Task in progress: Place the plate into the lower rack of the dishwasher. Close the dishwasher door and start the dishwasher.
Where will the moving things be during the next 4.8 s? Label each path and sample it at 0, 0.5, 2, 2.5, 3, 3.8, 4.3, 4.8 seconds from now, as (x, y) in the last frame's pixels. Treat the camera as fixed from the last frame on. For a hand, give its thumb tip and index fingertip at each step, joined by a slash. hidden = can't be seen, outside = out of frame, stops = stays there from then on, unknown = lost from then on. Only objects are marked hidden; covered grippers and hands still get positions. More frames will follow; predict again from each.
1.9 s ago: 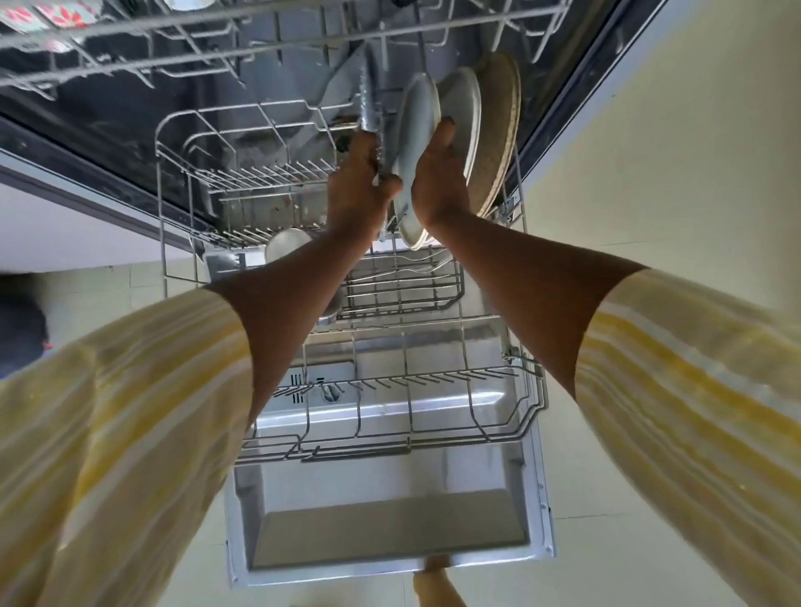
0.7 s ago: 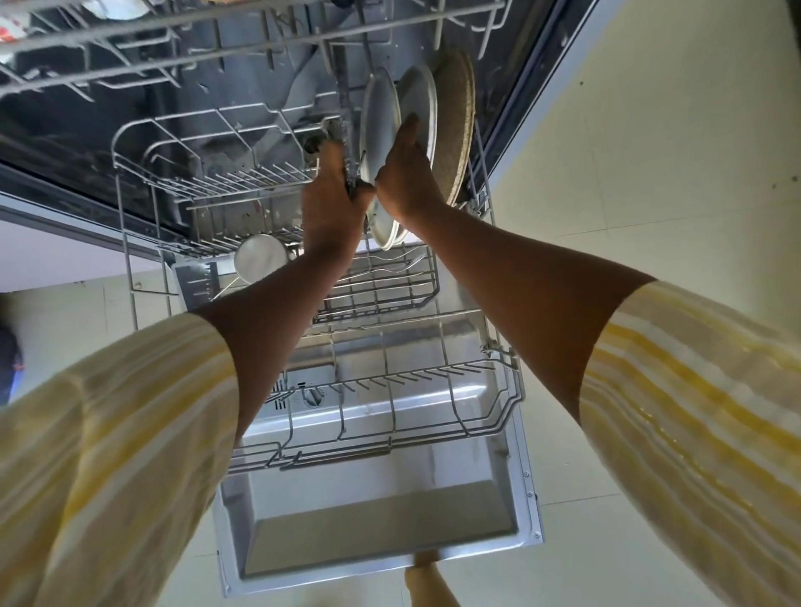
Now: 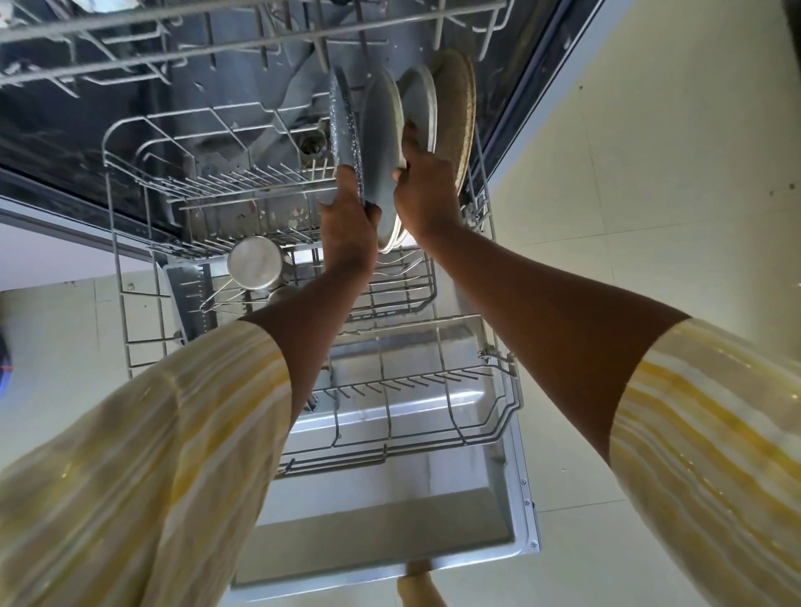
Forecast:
speckled grey plate: (345, 140) (347, 147) (340, 204) (340, 204) hidden hidden hidden hidden
white plate: (383, 150) (395, 163) (395, 163) (395, 163) hidden hidden hidden hidden
lower wire dishwasher rack: (319, 290) (319, 290) (327, 277) (320, 186) (314, 112) (327, 124) (327, 124) hidden
steel dishwasher door: (373, 466) (373, 466) (373, 466) (373, 466) (373, 466) (373, 466) (373, 466) (359, 456)
left hand: (369, 200)/(354, 175) (377, 221)/(360, 177) (262, 453)/(260, 439) unknown
right hand: (402, 164)/(416, 111) (420, 176)/(408, 167) (391, 454)/(404, 430) unknown

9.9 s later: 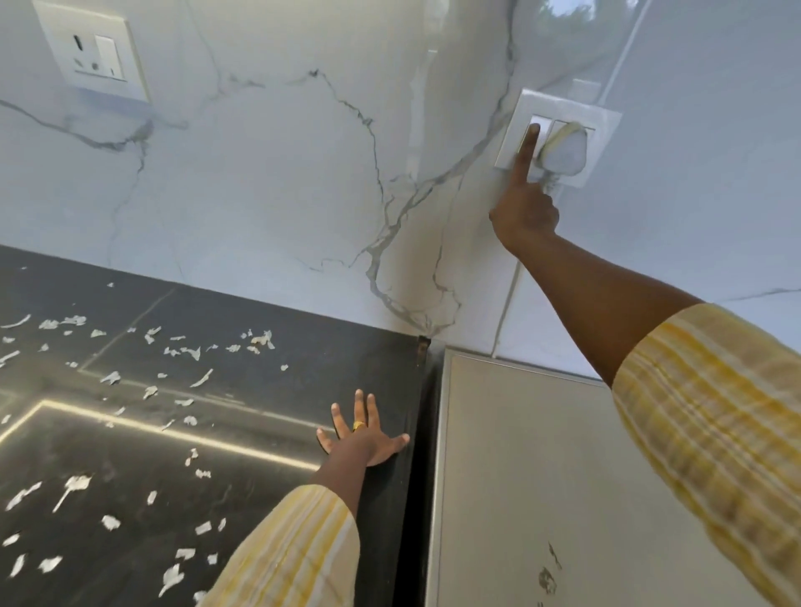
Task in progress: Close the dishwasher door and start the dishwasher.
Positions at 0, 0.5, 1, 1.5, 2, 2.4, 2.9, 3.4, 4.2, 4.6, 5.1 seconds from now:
left hand: (407, 435)/(369, 396) (406, 434)/(369, 394) (395, 457)/(371, 422) (389, 552)/(366, 518) outside outside outside outside outside outside outside
right hand: (515, 204)/(539, 131) (505, 224)/(529, 141) (452, 400)/(464, 327) (452, 533)/(453, 462) outside outside outside outside outside outside outside

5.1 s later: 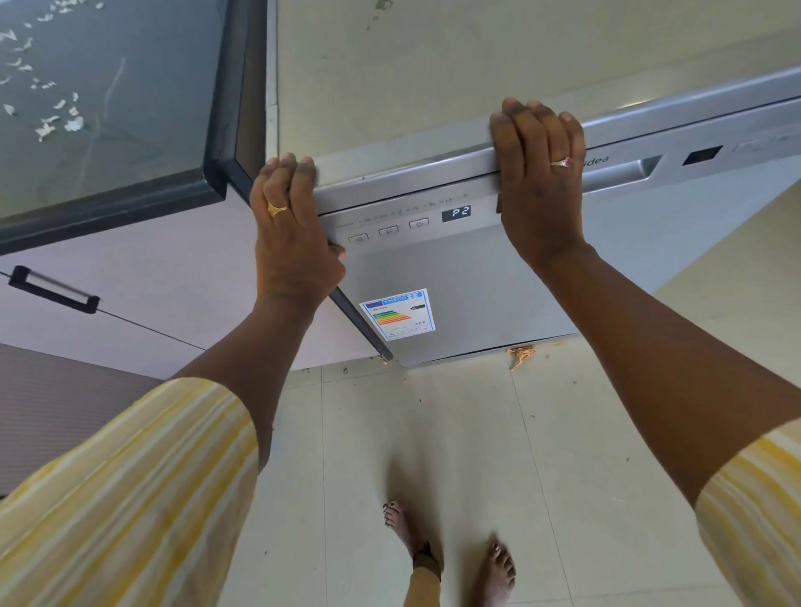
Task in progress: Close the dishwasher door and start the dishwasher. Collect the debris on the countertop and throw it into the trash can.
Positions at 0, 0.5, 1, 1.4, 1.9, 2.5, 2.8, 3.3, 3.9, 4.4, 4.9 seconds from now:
handful of white scraps: (53, 113) (53, 113) (53, 113) (53, 113) (53, 113) (53, 113) (53, 113) (53, 113) (53, 113) (53, 113) outside
left hand: (342, 234)/(296, 163) (342, 236)/(294, 163) (345, 231)/(294, 161) (347, 234)/(293, 161) (346, 233)/(292, 164) (317, 254)/(302, 179) (347, 247)/(297, 159) (101, 195)/(75, 153) outside outside outside
right hand: (513, 144)/(498, 116) (524, 148)/(503, 109) (456, 211)/(497, 117) (462, 210)/(501, 117) (469, 208)/(496, 123) (512, 180)/(513, 112) (465, 204)/(488, 160) (158, 174)/(178, 157) (5, 125)/(61, 74) outside outside

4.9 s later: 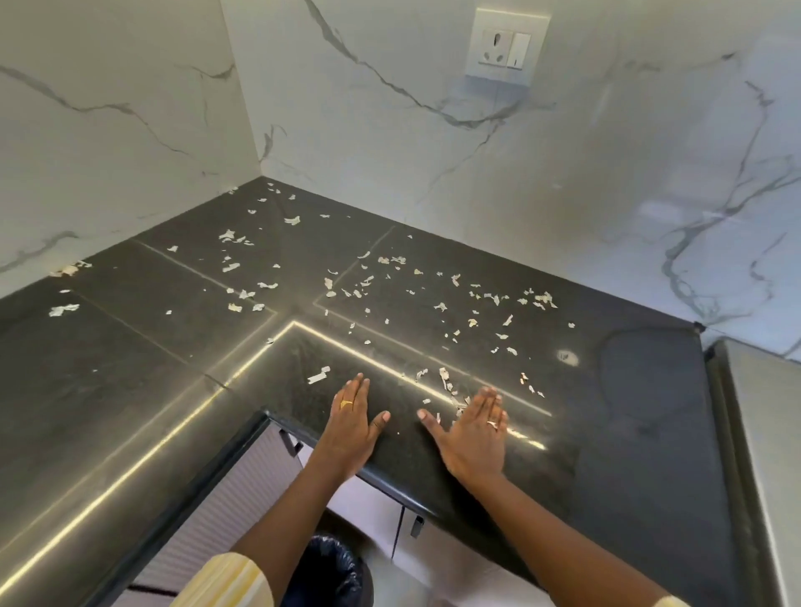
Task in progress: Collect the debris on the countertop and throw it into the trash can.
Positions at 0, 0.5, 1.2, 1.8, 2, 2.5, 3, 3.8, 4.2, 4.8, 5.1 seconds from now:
handful of white scraps: (482, 369) (425, 346) (415, 353) (418, 343) (418, 343) (415, 347) (418, 338) (361, 319) (296, 330) (259, 337) (260, 328)
handful of white scraps: (386, 273) (386, 273) (386, 273) (386, 273) (386, 273) (386, 273) (386, 273) (386, 273) (386, 273) (370, 299) (391, 329)
left hand: (389, 407)/(362, 373) (380, 376)/(361, 344) (381, 345)/(366, 322) (380, 335)/(363, 322) (378, 336)/(363, 324) (371, 335)/(365, 322) (366, 311)/(367, 307) (345, 311)/(362, 296) (282, 324)/(295, 305) (243, 336)/(256, 314) (245, 327)/(257, 306)
right hand: (423, 410)/(490, 386) (403, 336)/(430, 312) (427, 328)/(451, 315) (517, 277)/(542, 281) (449, 277)/(460, 269) (406, 331)/(397, 320) (421, 332)/(410, 333) (382, 295)/(373, 278) (406, 363)/(439, 333) (331, 322)/(381, 302) (385, 313)/(440, 310)

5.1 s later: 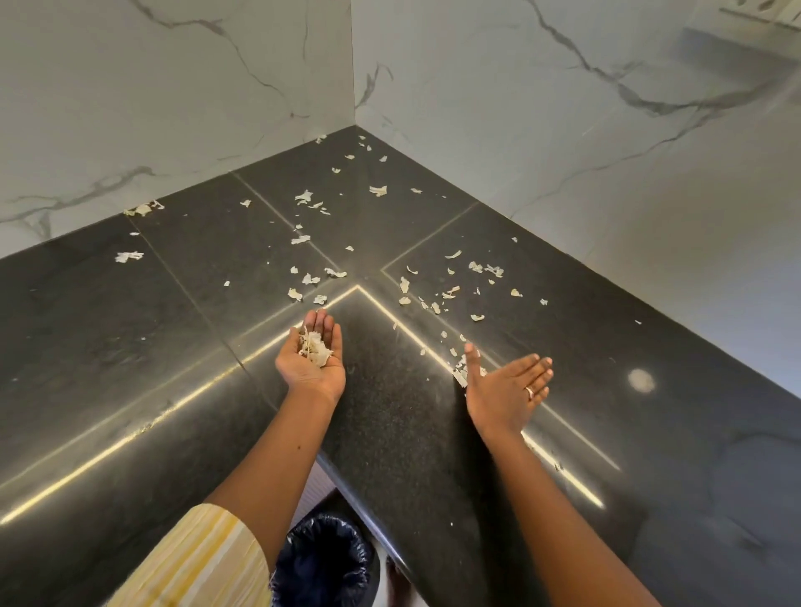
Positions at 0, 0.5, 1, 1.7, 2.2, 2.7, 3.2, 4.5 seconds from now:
handful of white scraps: (314, 348) (331, 323) (321, 325) (331, 335) (325, 338) (345, 348) (373, 368) outside
handful of white scraps: (466, 357) (456, 309) (451, 311) (451, 311) (407, 302) (413, 319) (411, 352) outside
left hand: (300, 332)/(317, 311) (315, 311)/(332, 292) (304, 313)/(322, 294) (315, 318)/(334, 299) (307, 324)/(325, 304) (326, 334)/(344, 312) (348, 343)/(368, 321) outside
right hand: (467, 350)/(537, 359) (431, 304)/(488, 299) (482, 254)/(500, 255) (485, 279)/(489, 278) (382, 291)/(392, 278) (413, 307)/(405, 310) (416, 318)/(413, 322) outside

